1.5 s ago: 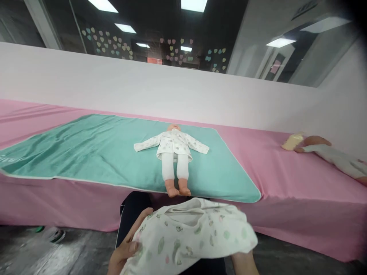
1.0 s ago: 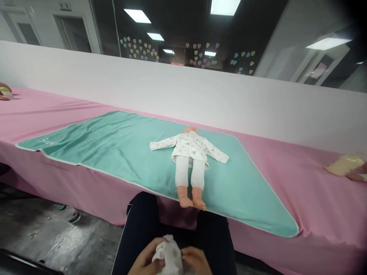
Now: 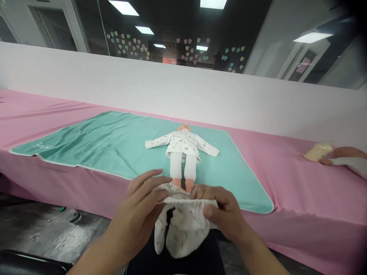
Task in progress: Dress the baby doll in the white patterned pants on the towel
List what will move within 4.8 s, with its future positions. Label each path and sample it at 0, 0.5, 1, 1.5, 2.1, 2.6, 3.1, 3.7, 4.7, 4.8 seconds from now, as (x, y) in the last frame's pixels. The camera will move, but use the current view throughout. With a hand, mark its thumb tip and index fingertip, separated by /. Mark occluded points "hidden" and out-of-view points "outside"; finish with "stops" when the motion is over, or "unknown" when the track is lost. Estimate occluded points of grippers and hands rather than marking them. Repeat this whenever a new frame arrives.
white patterned baby pants: (185, 222) (182, 207) (165, 217) (192, 204) (187, 183) (185, 184) (178, 203) (195, 200) (186, 187) (185, 186)
left hand: (163, 203)/(170, 198) (178, 163)/(174, 171) (171, 163)/(177, 158) (185, 196)/(190, 192) (190, 170)/(189, 168) (190, 169)/(190, 165) (181, 187)/(181, 185) (192, 191)/(198, 175) (192, 174)/(199, 167) (189, 170)/(198, 163)
right hand: (202, 210)/(208, 217) (190, 176)/(194, 182) (187, 214)/(180, 207) (188, 194)/(181, 181) (193, 164)/(188, 160) (201, 171)/(184, 171) unknown

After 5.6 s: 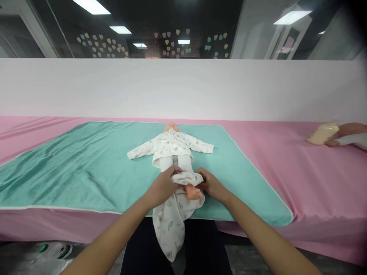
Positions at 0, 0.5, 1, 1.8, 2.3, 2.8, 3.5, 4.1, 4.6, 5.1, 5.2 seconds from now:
white patterned baby pants: (174, 208) (165, 202) (165, 193) (161, 192) (158, 192) (174, 195) (171, 192) (174, 188) (169, 188) (170, 183) (172, 185)
left hand: (183, 183)/(184, 174) (164, 173)/(160, 177) (168, 162)/(168, 162) (165, 160)/(165, 163) (162, 157)/(166, 156) (164, 165)/(166, 163) (163, 163)/(164, 161) (169, 173)/(173, 165) (168, 171)/(166, 164) (170, 169)/(170, 154) (173, 175)/(171, 152)
right hand: (197, 185)/(196, 179) (201, 189)/(201, 183) (195, 175)/(190, 169) (175, 174)/(172, 170) (169, 179)/(162, 171) (173, 175)/(165, 171) (171, 189)/(162, 184) (175, 174)/(167, 174) (171, 179)/(164, 177) (175, 174)/(169, 167) (176, 173)/(171, 167)

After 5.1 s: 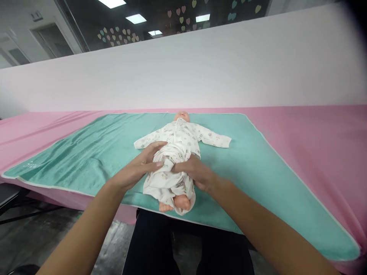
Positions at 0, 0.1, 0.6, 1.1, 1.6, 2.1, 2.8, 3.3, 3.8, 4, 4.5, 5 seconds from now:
white patterned baby pants: (169, 180) (171, 183) (172, 187) (165, 219) (170, 220) (168, 202) (171, 184) (171, 188) (171, 188) (171, 188) (167, 191) (176, 190)
left hand: (166, 165)/(169, 146) (169, 172)/(170, 144) (172, 174)/(176, 156) (162, 213)/(161, 202) (168, 216)/(161, 204) (156, 207)/(150, 193) (156, 187)/(160, 177) (167, 152)/(167, 139) (142, 139)/(141, 139) (141, 139)/(138, 134) (175, 157)/(176, 160) (174, 171)/(171, 175)
right hand: (171, 172)/(166, 162) (173, 171)/(168, 162) (172, 183)/(166, 169) (167, 191)/(173, 186) (172, 196)/(179, 194) (169, 189)/(164, 192) (173, 172)/(175, 171) (180, 154)/(183, 148) (206, 135)/(209, 142) (217, 140)/(222, 140) (184, 191)/(191, 187) (194, 159)/(195, 159)

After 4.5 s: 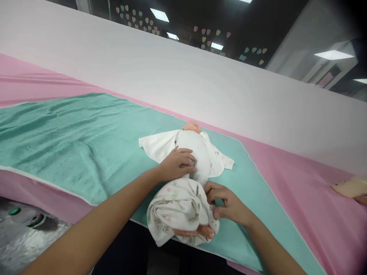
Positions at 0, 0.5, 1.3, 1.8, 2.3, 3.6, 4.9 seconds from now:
white patterned baby pants: (181, 208) (191, 208) (191, 202) (190, 191) (191, 179) (192, 175) (193, 166)
baby doll in a patterned shirt: (192, 153) (192, 150) (192, 150) (192, 150) (192, 144) (192, 145) (190, 142)
left hand: (195, 170)/(194, 174) (201, 188)/(193, 191) (179, 175)/(181, 172) (181, 162)/(180, 159) (182, 147)/(179, 146) (174, 159)/(179, 155) (180, 136)/(179, 138)
right hand: (210, 214)/(211, 209) (214, 177)/(214, 177) (228, 193)/(219, 182) (213, 168)/(207, 164) (209, 153)/(207, 148) (208, 165)/(207, 162) (201, 139)/(202, 139)

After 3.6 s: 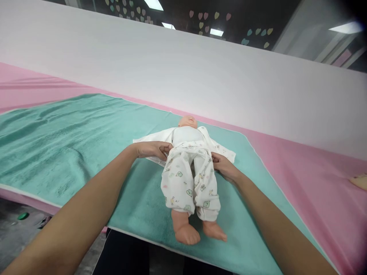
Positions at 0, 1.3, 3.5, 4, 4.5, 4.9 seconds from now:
white patterned baby pants: (190, 177) (192, 166) (185, 159) (182, 165) (184, 175) (181, 177)
left hand: (169, 161)/(174, 156) (176, 135)/(175, 137) (173, 147)/(176, 147) unknown
right hand: (208, 166)/(207, 161) (200, 136)/(201, 137) (205, 148)/(200, 145) (202, 149)/(201, 149) (207, 145)/(206, 146) (201, 145)/(201, 146)

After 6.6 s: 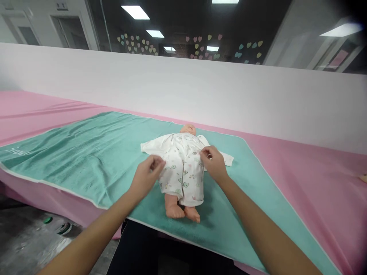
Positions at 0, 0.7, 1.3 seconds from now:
white patterned baby pants: (182, 170) (178, 168) (176, 182)
left hand: (164, 162)/(163, 165) (165, 192)/(168, 192) (163, 234)/(165, 236)
right hand: (201, 157)/(200, 158) (177, 193)/(176, 191) (187, 227)/(183, 229)

